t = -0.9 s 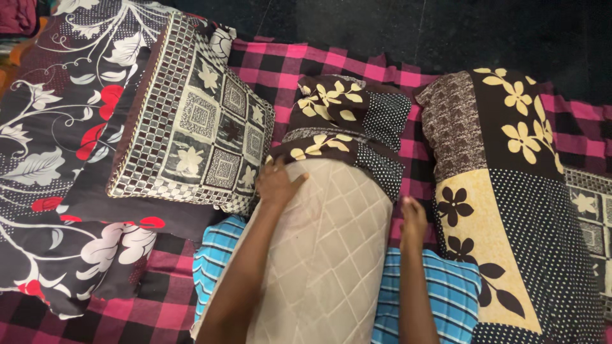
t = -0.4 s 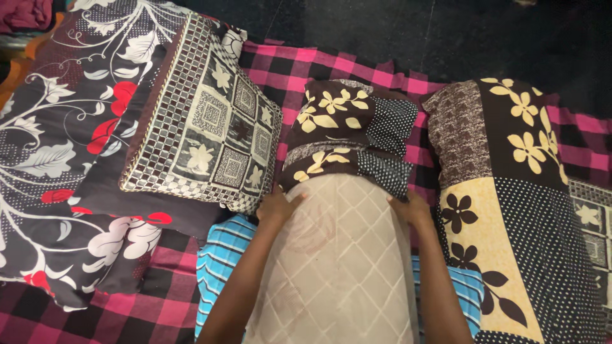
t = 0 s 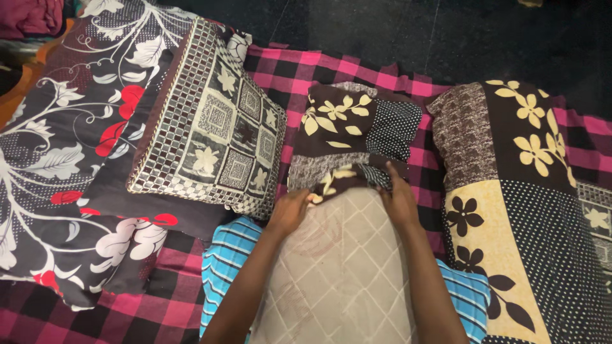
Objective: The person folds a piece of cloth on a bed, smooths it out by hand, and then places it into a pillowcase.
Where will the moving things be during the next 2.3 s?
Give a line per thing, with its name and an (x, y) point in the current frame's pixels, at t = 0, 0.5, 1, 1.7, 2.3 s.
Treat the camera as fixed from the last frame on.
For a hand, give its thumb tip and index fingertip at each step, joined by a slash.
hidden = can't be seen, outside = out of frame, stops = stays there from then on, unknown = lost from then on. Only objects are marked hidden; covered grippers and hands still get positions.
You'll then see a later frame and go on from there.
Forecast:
brown floral patchwork pillowcase: (356, 143) (352, 159) (346, 170) (343, 187) (345, 184)
beige quilted pillow: (339, 268) (344, 286) (338, 295) (343, 314) (343, 314)
left hand: (305, 199)/(307, 192) (333, 222)/(322, 216) (330, 238)/(325, 235) (357, 247)/(348, 263) (381, 291)/(373, 233)
right hand: (378, 192)/(396, 164) (400, 235)/(396, 222) (346, 236)/(352, 231) (431, 222)/(429, 212) (402, 233)/(403, 224)

